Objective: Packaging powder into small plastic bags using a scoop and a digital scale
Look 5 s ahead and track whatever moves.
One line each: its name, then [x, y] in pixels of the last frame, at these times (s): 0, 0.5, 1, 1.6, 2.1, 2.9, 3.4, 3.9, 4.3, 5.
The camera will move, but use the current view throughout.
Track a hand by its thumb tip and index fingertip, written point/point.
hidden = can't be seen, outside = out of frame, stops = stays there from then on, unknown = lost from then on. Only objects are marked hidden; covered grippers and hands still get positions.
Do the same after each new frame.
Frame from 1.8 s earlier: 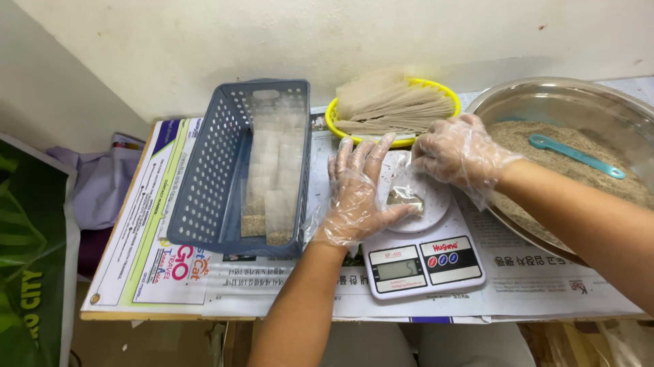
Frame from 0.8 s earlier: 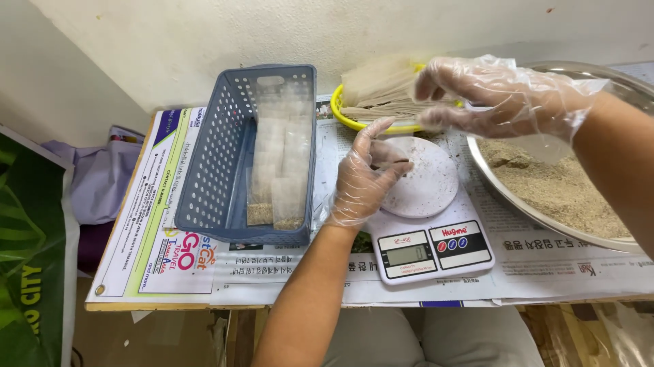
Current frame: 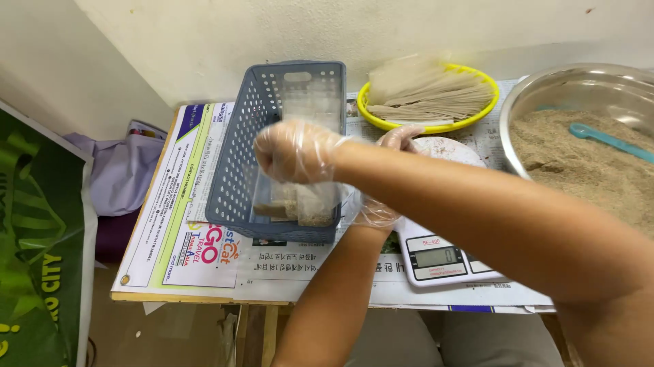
small clear plastic bag of powder: [274, 194] [287, 205] [287, 205] [286, 213] [289, 213] [311, 210] stops
small clear plastic bag: hidden hidden hidden hidden hidden hidden hidden [475, 46] [513, 79] [589, 147]
left hand: [423, 156]/[414, 144] [439, 173]/[438, 143] [265, 166]/[263, 177] [286, 220]/[278, 218] [265, 219]/[264, 216] [406, 96]/[409, 88] [401, 80]/[398, 77] [453, 44]/[469, 47] [633, 102]/[641, 78] [571, 179]/[575, 121]
right hand: [273, 159]/[265, 160] [343, 109]/[304, 80] [593, 119]/[586, 97] [568, 135]/[560, 116] [567, 138]/[560, 116] [564, 146]/[561, 134] [567, 142]/[564, 134] [575, 135]/[574, 119] [578, 128]/[593, 123] [615, 136]/[605, 110]

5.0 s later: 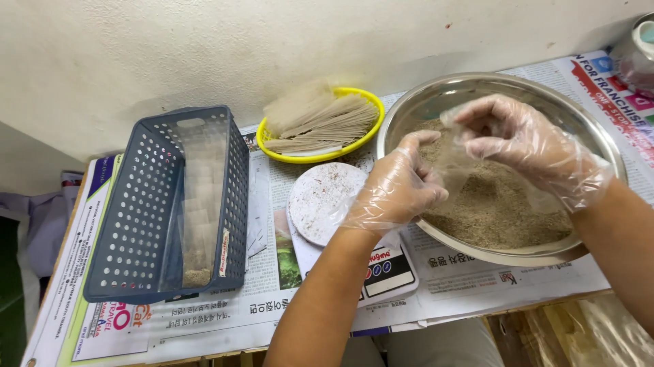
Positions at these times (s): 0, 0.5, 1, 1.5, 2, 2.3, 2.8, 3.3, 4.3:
teal plastic measuring scoop: [470, 140] [470, 140] [476, 141] [481, 141] [566, 166] [532, 197] [477, 241] [456, 140] [513, 166]
small clear plastic bag: [452, 161] [485, 162] [440, 149] [393, 171] [413, 169] [421, 173] [421, 173] [421, 169] [431, 147]
left hand: [439, 194]/[438, 137] [468, 159]/[470, 150] [422, 144]/[418, 164] [370, 171]/[371, 195] [389, 171]/[395, 194] [399, 172]/[406, 197] [398, 172]/[405, 196] [397, 170]/[403, 193] [410, 148]/[407, 175]
right hand: [469, 150]/[460, 125] [505, 145]/[498, 148] [480, 139]/[466, 145] [501, 143]/[501, 148] [570, 135]/[569, 149] [534, 196]/[538, 203] [560, 271]/[485, 235] [479, 152]/[461, 140] [534, 165]/[536, 183]

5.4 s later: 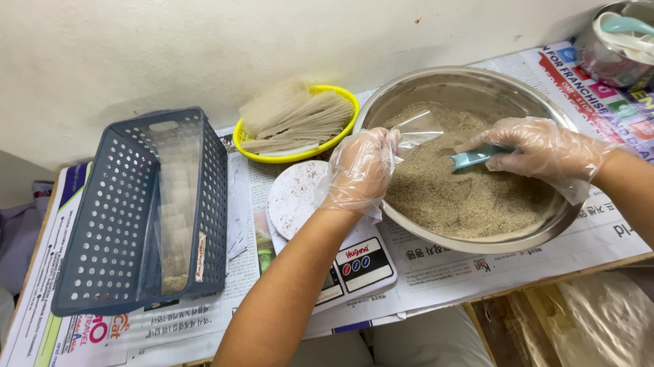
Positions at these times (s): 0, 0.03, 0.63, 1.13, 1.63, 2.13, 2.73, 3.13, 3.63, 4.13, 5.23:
teal plastic measuring scoop: [480, 156] [482, 155] [506, 97] [462, 103] [491, 66] [470, 138] [491, 74] [487, 85] [484, 94] [479, 101] [454, 132]
small clear plastic bag: [416, 134] [416, 132] [442, 127] [444, 132] [435, 122] [398, 111] [437, 136] [442, 135] [443, 140] [445, 139] [314, 174]
left hand: [397, 130]/[388, 160] [399, 129]/[387, 158] [421, 127]/[413, 154] [440, 160]/[442, 125] [435, 160]/[431, 130] [406, 141]/[397, 125] [432, 171]/[423, 143] [433, 172]/[430, 146] [434, 174]/[430, 143] [435, 170]/[448, 149] [276, 161]/[286, 138]
right hand: [491, 163]/[467, 148] [492, 162]/[467, 149] [528, 107]/[500, 86] [497, 100]/[460, 88] [514, 60]/[495, 41] [489, 142]/[463, 125] [505, 90]/[485, 68] [505, 98]/[480, 72] [512, 98]/[481, 75] [499, 116]/[480, 95] [333, 156]/[323, 141]

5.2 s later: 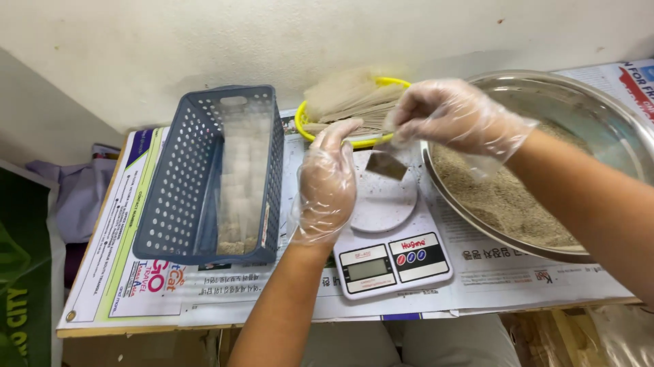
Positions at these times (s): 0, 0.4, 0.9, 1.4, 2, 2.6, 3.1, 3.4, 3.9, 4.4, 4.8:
small clear plastic bag: [389, 156] [375, 186] [373, 185] [377, 187] [380, 180] [221, 188] [231, 227] stops
left hand: [347, 141]/[362, 120] [340, 170]/[350, 158] [349, 179]/[350, 164] [368, 217]/[363, 166] [370, 198]/[365, 174] [370, 190]/[363, 186] [376, 188]/[370, 163] [367, 185]/[361, 160] [353, 173]/[364, 145] [352, 100]/[344, 102] [362, 107]/[359, 97]
right hand: [401, 144]/[393, 127] [391, 157]/[384, 137] [399, 145]/[399, 144] [389, 160]/[398, 158] [394, 156]/[398, 147] [231, 157]/[235, 168] [230, 195]/[236, 201] [289, 143]/[277, 124] [510, 153]/[512, 135] [512, 151]/[512, 135] [506, 157]/[509, 138]

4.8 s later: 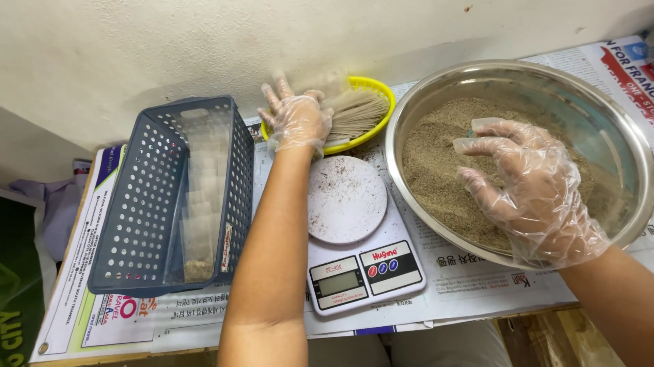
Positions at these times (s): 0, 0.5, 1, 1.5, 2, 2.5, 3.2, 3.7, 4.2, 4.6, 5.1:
teal plastic measuring scoop: [498, 148] [498, 148] [498, 148] [498, 148] [498, 148] [498, 148] [498, 148] [498, 137] [483, 116] [547, 101] [566, 96]
small clear plastic bag: hidden hidden hidden hidden [503, 144] [492, 184] [462, 144] [446, 138] [447, 130] [477, 118] [492, 129]
left hand: [328, 113]/[325, 103] [325, 112]/[311, 90] [324, 103]/[323, 101] [457, 119]/[456, 129] [493, 152]/[477, 113] [500, 171]/[499, 136] [447, 130]/[447, 152] [427, 128]/[434, 138] [421, 115]/[432, 126] [450, 112]/[459, 126] [469, 119]/[479, 132]
right hand: [465, 169]/[466, 149] [462, 173]/[463, 151] [461, 173]/[464, 151] [489, 152]/[515, 86] [514, 161]/[520, 159] [506, 161]/[508, 158] [513, 118]/[501, 125] [520, 135]/[517, 141] [490, 122]/[474, 111] [567, 114]/[542, 96] [586, 109]/[557, 88]

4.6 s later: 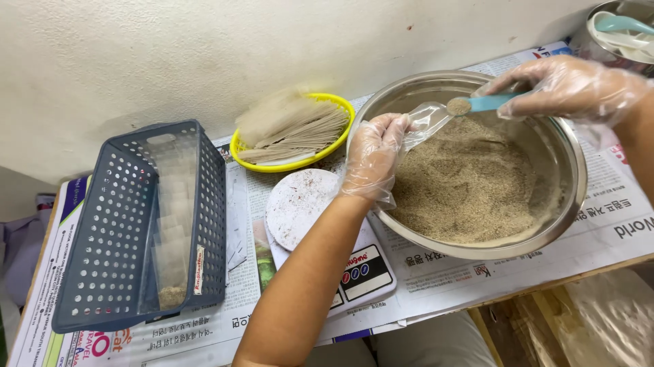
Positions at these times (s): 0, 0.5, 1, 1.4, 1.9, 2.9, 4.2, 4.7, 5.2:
teal plastic measuring scoop: [486, 103] [503, 99] [486, 117] [449, 128] [506, 74] [467, 149] [467, 149] [467, 149] hidden
small clear plastic bag: [426, 123] [440, 133] [442, 142] [437, 149] [445, 139] [403, 154] [313, 214] [327, 204] [306, 219]
left hand: [405, 119]/[414, 131] [422, 124]/[432, 135] [431, 135]/[440, 142] [446, 172]/[452, 128] [437, 181]/[448, 138] [402, 173]/[403, 145] [296, 219]/[296, 221] [313, 219]/[311, 218] [316, 220]/[315, 213]
right hand: [507, 113]/[485, 99] [521, 108]/[496, 91] [505, 123]/[478, 109] [510, 105]/[459, 104] [517, 85]/[498, 60] [420, 135]/[411, 137] [337, 177]/[338, 158] [343, 179]/[345, 161] [350, 170]/[361, 165]

